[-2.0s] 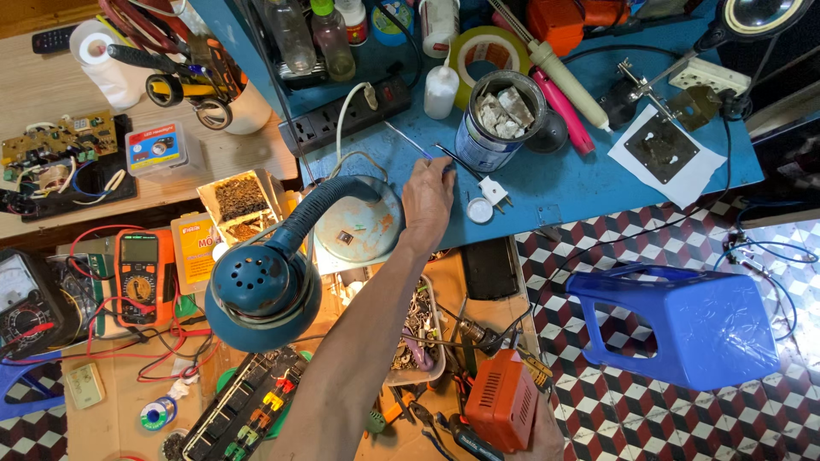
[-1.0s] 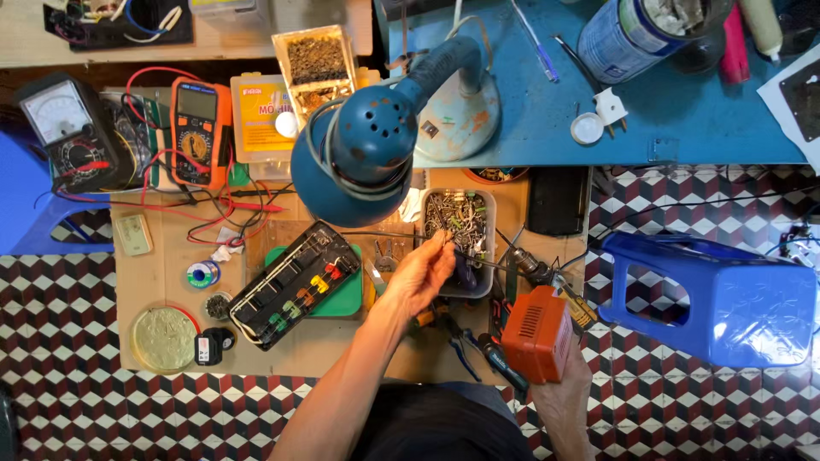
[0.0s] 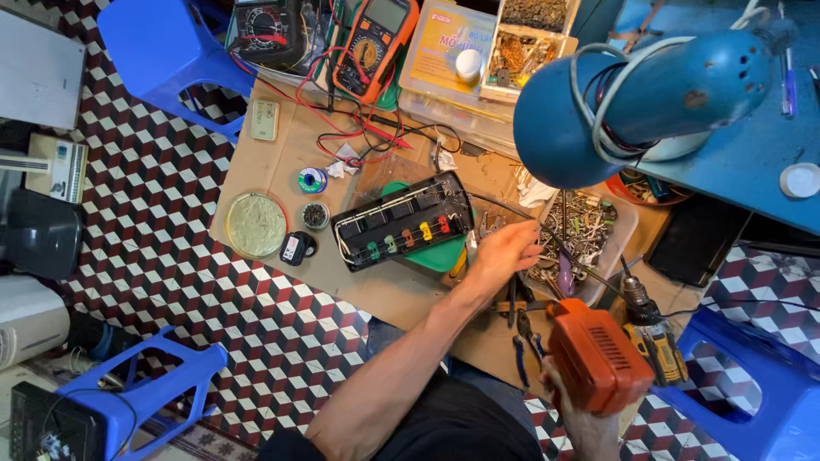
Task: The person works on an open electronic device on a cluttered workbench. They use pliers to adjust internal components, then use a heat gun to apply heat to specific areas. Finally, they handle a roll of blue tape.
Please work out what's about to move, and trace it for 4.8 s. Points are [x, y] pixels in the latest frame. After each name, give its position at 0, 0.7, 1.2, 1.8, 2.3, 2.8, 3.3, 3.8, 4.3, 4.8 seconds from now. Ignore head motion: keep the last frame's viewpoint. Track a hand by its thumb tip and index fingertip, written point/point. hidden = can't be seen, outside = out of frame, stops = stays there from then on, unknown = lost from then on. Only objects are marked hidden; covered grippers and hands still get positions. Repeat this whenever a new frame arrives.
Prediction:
orange soldering gun: [597, 357] [454, 300] [466, 328] [532, 323] [536, 321] [542, 338] [537, 331] [515, 329] [534, 370] [606, 401]
small round cup of metal bits: [315, 215] [339, 213] [325, 198] [502, 195] [528, 193] [531, 200] [506, 203] [450, 210] [458, 269] [481, 267]
left hand: [526, 233]/[533, 226] [343, 225]/[331, 192] [326, 206]/[320, 174] [493, 213]/[509, 149] [521, 211]/[544, 143] [521, 218]/[548, 150] [490, 215]/[510, 149] [437, 228]/[445, 167] [435, 281]/[459, 237] [462, 288]/[485, 254]
right hand: [553, 359]/[568, 342] [408, 304]/[413, 296] [421, 312]/[429, 305] [490, 311]/[509, 306] [520, 300]/[524, 279] [535, 318]/[556, 294] [498, 307]/[513, 296] [473, 316]/[474, 321] [487, 341]/[502, 331] [553, 366]/[567, 353]

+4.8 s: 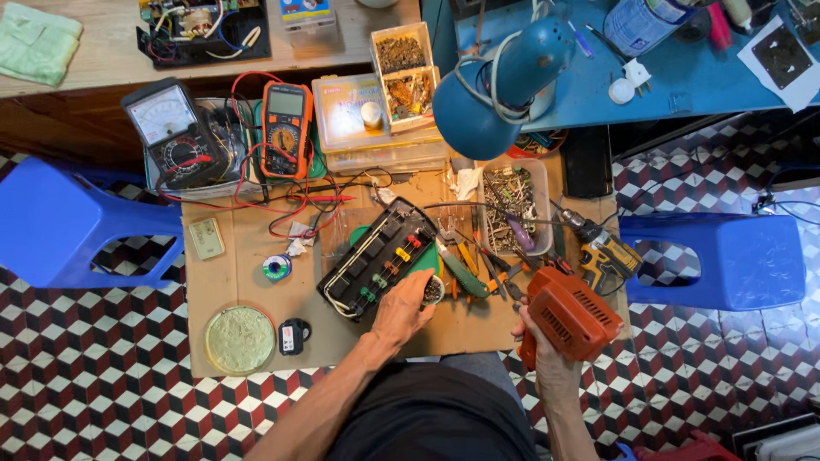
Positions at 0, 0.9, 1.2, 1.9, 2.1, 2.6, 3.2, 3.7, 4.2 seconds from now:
orange soldering gun: [570, 315] [636, 281] [605, 276] [535, 282] [529, 287] [529, 271] [468, 290] [470, 323] [495, 254]
small round cup of metal bits: [430, 289] [482, 264] [449, 273] [345, 214] [322, 167] [329, 122] stops
blue spool of solder wire: [277, 268] [277, 268] [277, 268] [277, 268] [277, 268] [277, 268] [277, 268] [265, 267] [329, 276]
left hand: [430, 311]/[430, 274] [497, 278]/[489, 244] [464, 290]/[445, 259] [350, 225]/[322, 204] [327, 175]/[292, 151] [324, 255]/[315, 243] [272, 314]/[248, 309] [278, 266]/[256, 255] [320, 287]/[325, 258]
right hand: [526, 317]/[528, 303] [596, 284]/[591, 274] [563, 284]/[563, 270] [488, 301]/[496, 276] [490, 295]/[500, 273] [483, 293]/[487, 275] [426, 315]/[431, 301] [463, 331]/[486, 311] [502, 280]/[525, 259]

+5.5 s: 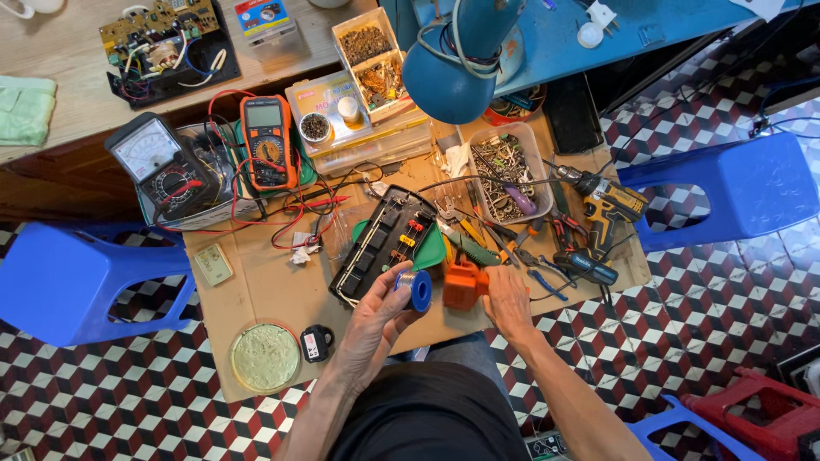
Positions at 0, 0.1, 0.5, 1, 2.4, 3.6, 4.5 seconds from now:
blue spool of solder wire: [413, 289] [411, 290] [409, 289] [413, 283] [454, 238] [429, 264] [439, 275]
left hand: [401, 289]/[409, 264] [401, 291]/[408, 266] [389, 283]/[412, 272] [411, 290]/[422, 257] [466, 255]/[443, 211] [420, 257]/[438, 235] [428, 257]/[445, 250]
right hand: [487, 296]/[487, 272] [495, 300]/[494, 278] [486, 303]/[494, 268] [441, 287]/[442, 263] [483, 226]/[472, 225] [466, 261]/[448, 246] [471, 275]/[458, 264]

